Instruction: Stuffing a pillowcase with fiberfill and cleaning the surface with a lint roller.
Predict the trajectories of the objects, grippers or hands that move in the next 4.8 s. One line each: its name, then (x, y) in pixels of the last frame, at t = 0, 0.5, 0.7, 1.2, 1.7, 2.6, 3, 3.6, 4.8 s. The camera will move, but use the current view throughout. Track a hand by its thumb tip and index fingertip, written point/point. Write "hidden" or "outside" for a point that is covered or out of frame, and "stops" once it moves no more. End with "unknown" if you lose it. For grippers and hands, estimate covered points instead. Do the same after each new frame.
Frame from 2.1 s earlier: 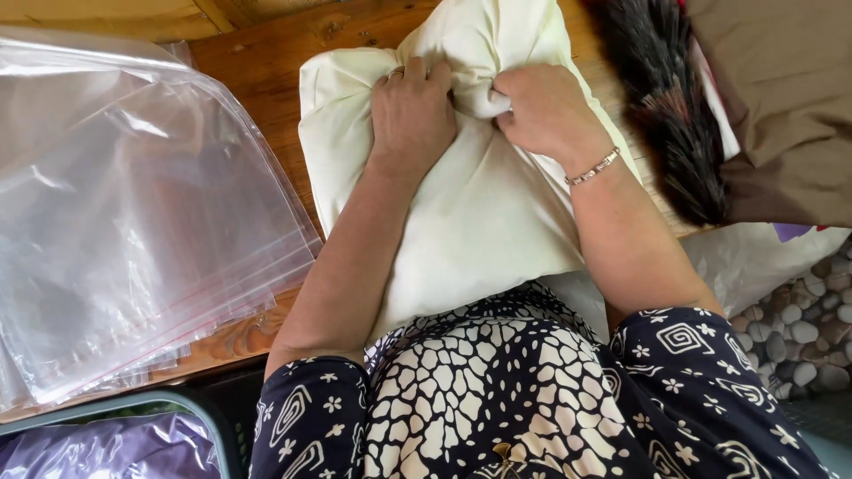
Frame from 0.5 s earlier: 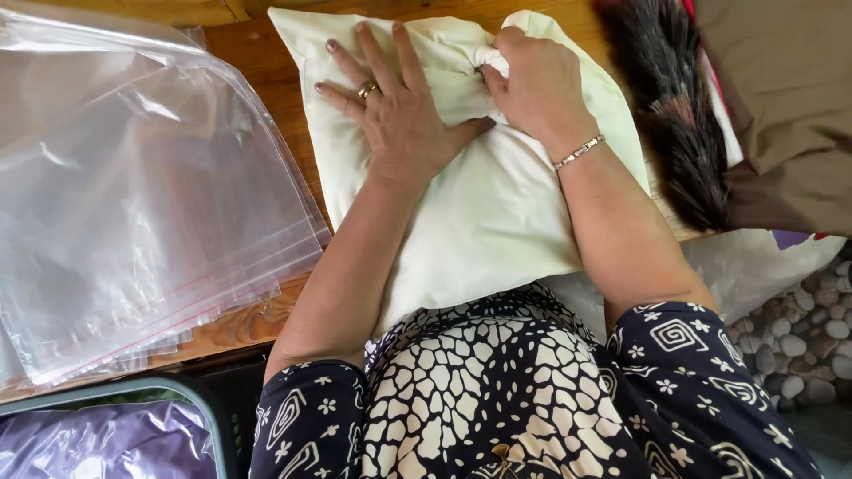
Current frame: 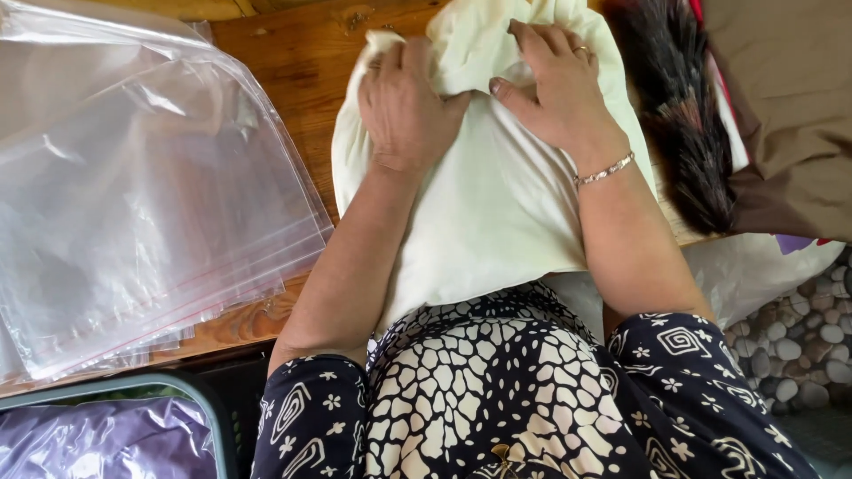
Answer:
cream square pillow: (486, 160) (493, 167) (495, 159) (480, 134) (490, 109) (487, 111) (476, 122) (490, 106) (503, 129)
left hand: (475, 98)/(429, 56) (473, 103)/(431, 64) (452, 96)/(431, 100) (507, 93)/(454, 50) (477, 153)/(458, 115) (469, 178)/(453, 177) (466, 235)/(422, 199) (443, 205)/(422, 192) (491, 215)/(484, 130)
right hand: (500, 72)/(520, 21) (517, 47)/(559, 65) (518, 39)/(548, 26) (506, 149)/(521, 92) (546, 120)/(562, 85) (572, 163)/(587, 158) (561, 229)/(562, 196) (601, 171)/(617, 152) (543, 178)/(546, 106)

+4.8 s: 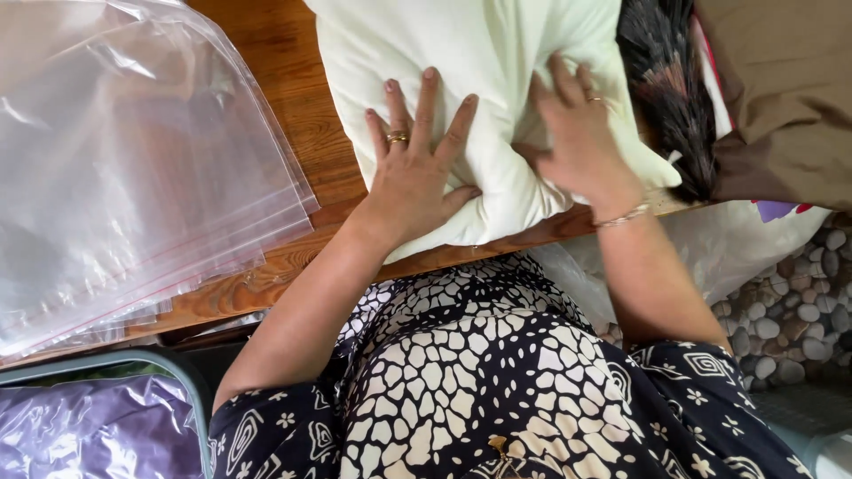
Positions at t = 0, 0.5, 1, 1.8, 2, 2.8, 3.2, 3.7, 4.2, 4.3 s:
cream square pillow: (486, 93) (468, 116) (480, 133) (490, 128) (491, 120) (445, 156) (456, 164) (464, 168) (454, 175) (456, 171)
left hand: (476, 187)/(467, 97) (508, 180)/(466, 179) (413, 89)/(385, 68) (501, 151)/(472, 75) (490, 162)/(478, 111) (462, 67)/(385, 8) (462, 95)/(466, 55) (438, 97)/(442, 57) (466, 76)/(451, 54) (472, 76)/(455, 42)
right hand: (528, 149)/(531, 73) (581, 98)/(567, 81) (565, 148)/(568, 137) (562, 187)/(575, 155) (564, 171)/(570, 150) (504, 131)/(535, 77) (492, 122)/(514, 74) (538, 108)/(558, 70) (482, 70)/(479, 39) (491, 61)/(489, 38)

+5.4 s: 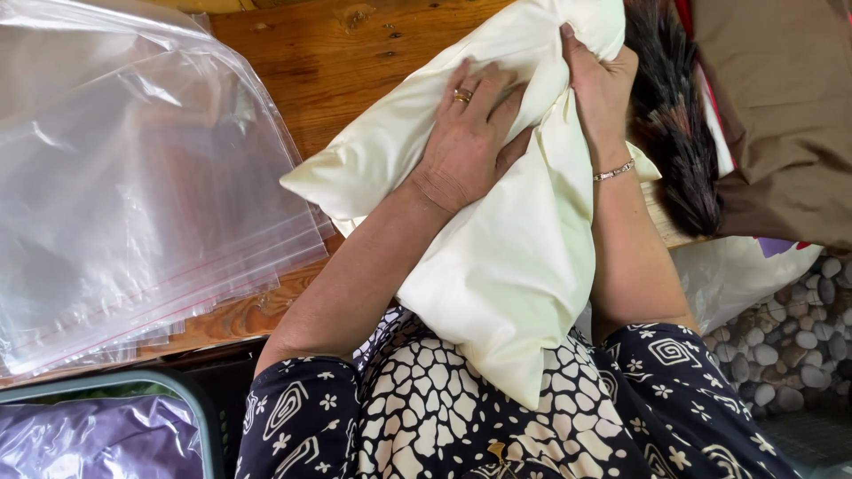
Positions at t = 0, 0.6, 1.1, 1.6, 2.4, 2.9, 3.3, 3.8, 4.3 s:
cream square pillow: (482, 200) (480, 181) (474, 159) (490, 144) (486, 156) (486, 155) (486, 156) (480, 158) (491, 154)
dark feather duster: (672, 113) (672, 113) (672, 113) (672, 113) (672, 113) (668, 87) (737, 94) (526, 99) (478, 129)
left hand: (531, 127)/(523, 84) (412, 56)/(375, 88) (426, 116)/(364, 41) (490, 137)/(465, 76) (538, 196)/(520, 112) (522, 210)/(506, 126) (502, 158)/(484, 86) (505, 171)/(465, 83) (505, 186)/(479, 99)
right hand: (563, 29)/(557, 43) (586, 60)/(602, 47) (531, 123)/(551, 53) (512, 142)/(537, 82) (497, 93)/(502, 40) (640, 82)/(666, 82) (738, 99)/(753, 101) (541, 146)/(537, 105) (526, 151)/(519, 109)

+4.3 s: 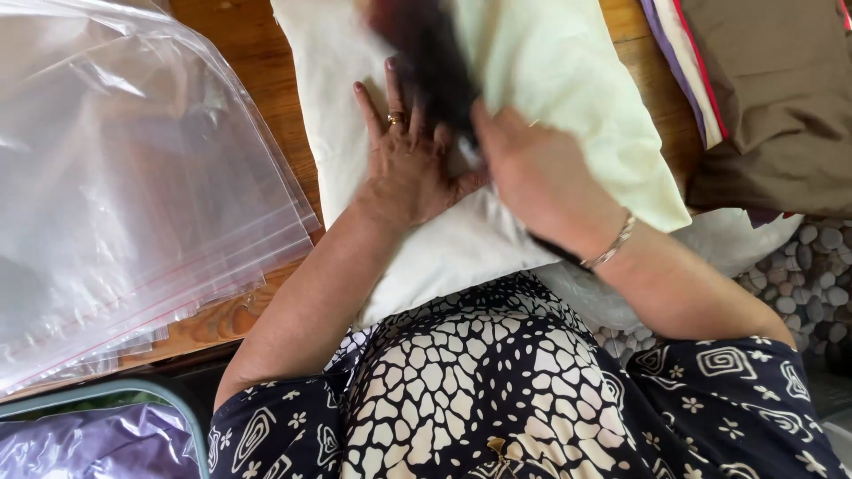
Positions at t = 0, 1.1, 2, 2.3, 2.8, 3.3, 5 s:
cream square pillow: (479, 140) (463, 126) (447, 127) (441, 121) (496, 120) (492, 106) (471, 154)
dark feather duster: (466, 113) (605, 166) (526, 117) (648, 90) (668, 142) (561, 138) (481, 144)
left hand: (495, 172)/(465, 82) (429, 165)/(438, 156) (481, 228)/(488, 183) (494, 220)/(491, 175) (412, 176)/(434, 184) (462, 169)/(426, 109) (500, 205)/(430, 149)
right hand: (515, 135)/(506, 91) (566, 209)/(588, 165) (553, 140)/(541, 121) (616, 65)/(634, 62) (644, 170)/(679, 153) (557, 145)/(542, 119) (482, 138)/(478, 133)

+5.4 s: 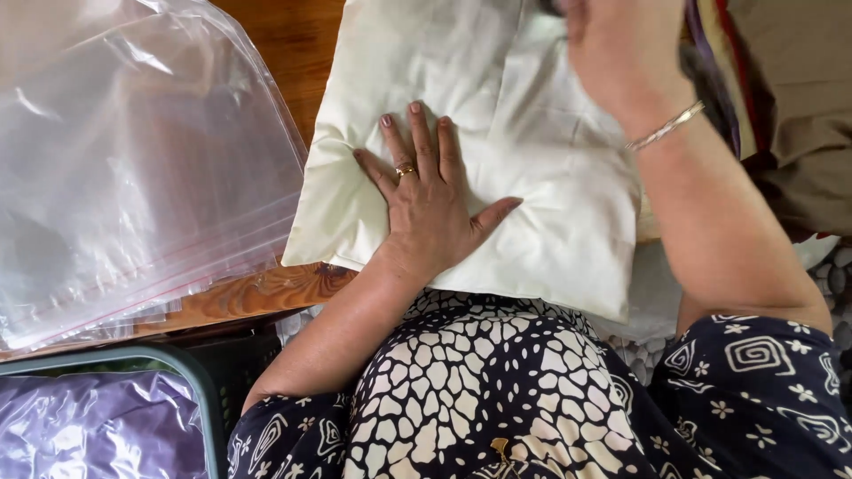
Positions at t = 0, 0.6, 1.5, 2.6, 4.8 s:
cream square pillow: (479, 146) (479, 144) (483, 170) (483, 160) (501, 132)
dark feather duster: (626, 33) (589, 25) (646, 76) (563, 67) (577, 14)
left hand: (519, 202)/(445, 117) (517, 199)/(442, 116) (461, 69)/(427, 52) (415, 79)/(370, 35) (407, 154)/(363, 157)
right hand: (568, 5)/(578, 7) outside/(567, 1) (604, 81)/(644, 46) (553, 72)/(532, 51) (565, 26)/(593, 21)

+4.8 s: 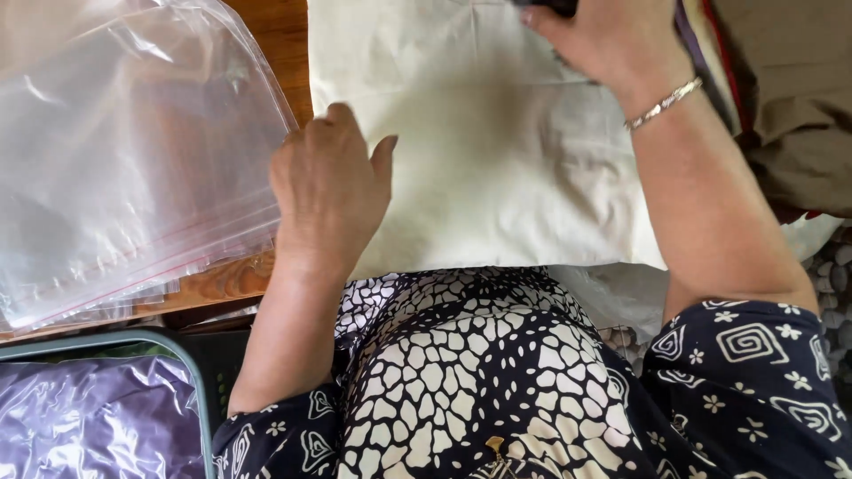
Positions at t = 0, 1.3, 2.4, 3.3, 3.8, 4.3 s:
dark feather duster: (559, 8) (664, 58) (546, 150) (632, 97) (582, 115) (496, 149)
left hand: (396, 141)/(354, 145) (471, 121)/(438, 62) (465, 127)/(434, 66) (470, 124)/(433, 64) (472, 128)/(435, 70) (476, 129)/(433, 69)
right hand: (548, 20)/(575, 14) (674, 68)/(676, 55) (560, 152)/(564, 145) (637, 31)/(640, 37) (589, 103)/(591, 92) (531, 147)/(522, 136)

